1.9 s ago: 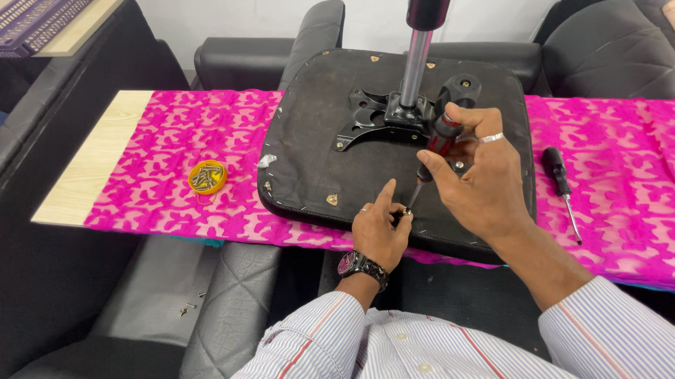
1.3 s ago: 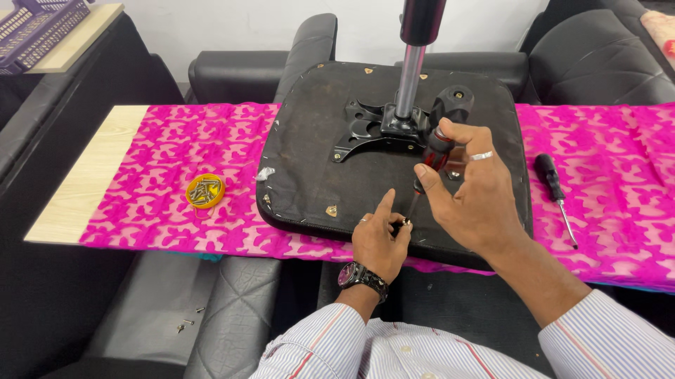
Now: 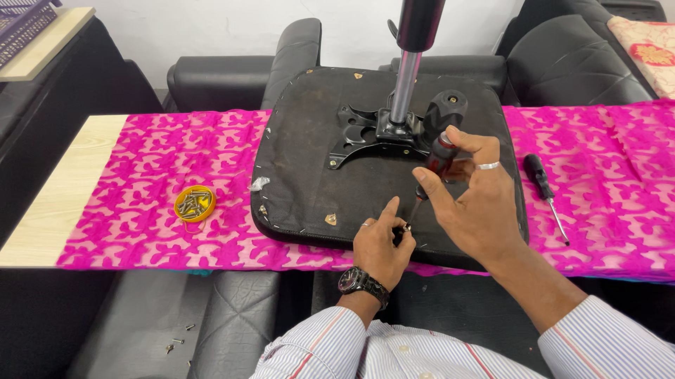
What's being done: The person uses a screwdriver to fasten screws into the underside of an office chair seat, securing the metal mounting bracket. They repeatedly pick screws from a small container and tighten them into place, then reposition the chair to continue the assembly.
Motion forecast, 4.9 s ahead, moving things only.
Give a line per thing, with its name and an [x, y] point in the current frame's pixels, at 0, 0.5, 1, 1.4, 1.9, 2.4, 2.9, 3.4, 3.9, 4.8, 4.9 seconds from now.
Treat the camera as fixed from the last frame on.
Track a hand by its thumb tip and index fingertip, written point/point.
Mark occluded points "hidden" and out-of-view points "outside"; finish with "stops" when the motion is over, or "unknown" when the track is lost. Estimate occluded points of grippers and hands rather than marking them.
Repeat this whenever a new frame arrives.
red and black screwdriver: [435, 169] [437, 173] [426, 170] [436, 170] [440, 174] [439, 175] [443, 170] [444, 180] [444, 179] [419, 179] [424, 183]
right hand: [422, 172]/[452, 136] [429, 173]/[464, 134] [417, 175]/[439, 136] [428, 171]/[451, 138] [430, 181]/[458, 143] [430, 181]/[454, 137] [439, 177]/[459, 134] [431, 188]/[456, 154] [428, 185]/[462, 150] [414, 190]/[423, 152] [416, 194]/[431, 160]

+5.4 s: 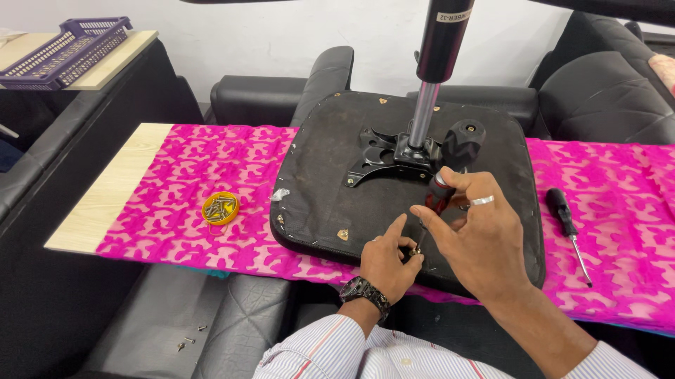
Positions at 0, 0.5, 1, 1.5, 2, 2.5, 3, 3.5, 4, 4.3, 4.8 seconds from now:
red and black screwdriver: [436, 201] [443, 206] [445, 205] [444, 207] [449, 209] [458, 210] [448, 207] [450, 199] [444, 197] [440, 199] [433, 198]
right hand: [422, 211]/[447, 177] [434, 207]/[463, 177] [431, 209]/[460, 182] [428, 213]/[454, 179] [439, 214]/[463, 176] [448, 211]/[479, 181] [434, 207]/[465, 177] [443, 198]/[469, 165] [435, 201]/[460, 165] [429, 198]/[456, 167] [421, 196]/[446, 163]

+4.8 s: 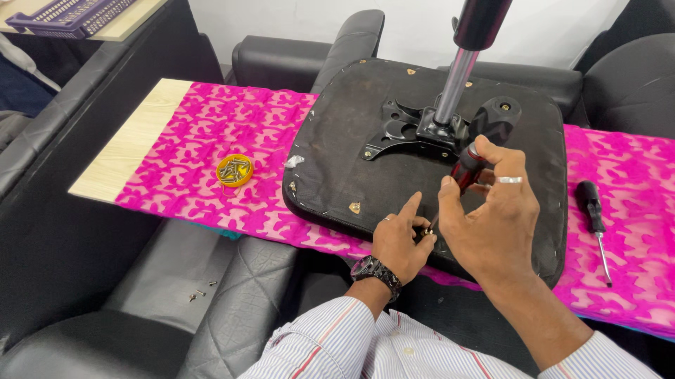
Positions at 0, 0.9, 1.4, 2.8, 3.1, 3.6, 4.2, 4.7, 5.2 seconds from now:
red and black screwdriver: [461, 179] [454, 177] [448, 177] [479, 184] [479, 182] [478, 184] [468, 174] [462, 179] [471, 177]
left hand: [431, 239]/[417, 192] [430, 238]/[416, 191] [430, 239]/[412, 187] [433, 239]/[412, 189] [433, 240]/[413, 190] [433, 238]/[414, 189] [435, 238]/[420, 194] [435, 238]/[433, 201] [434, 241]/[429, 205]
right hand: [447, 176]/[481, 141] [438, 179]/[471, 146] [433, 181]/[466, 144] [465, 184]/[504, 151] [470, 181]/[502, 146] [466, 182]/[501, 152] [461, 176]/[482, 131] [455, 183]/[471, 139] [462, 180]/[487, 142]

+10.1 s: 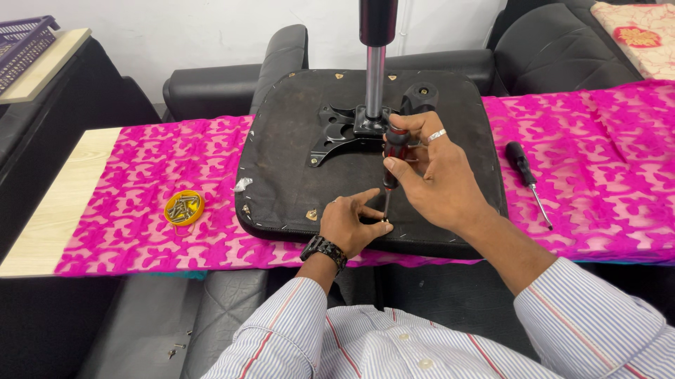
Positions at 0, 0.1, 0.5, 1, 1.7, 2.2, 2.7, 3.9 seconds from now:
right hand: [389, 162]/[394, 125] [385, 164]/[397, 124] [390, 161]/[394, 122] [373, 166]/[379, 129] [384, 158]/[388, 119] [392, 158]/[396, 119] [392, 160]/[401, 118] [378, 172]/[389, 137]

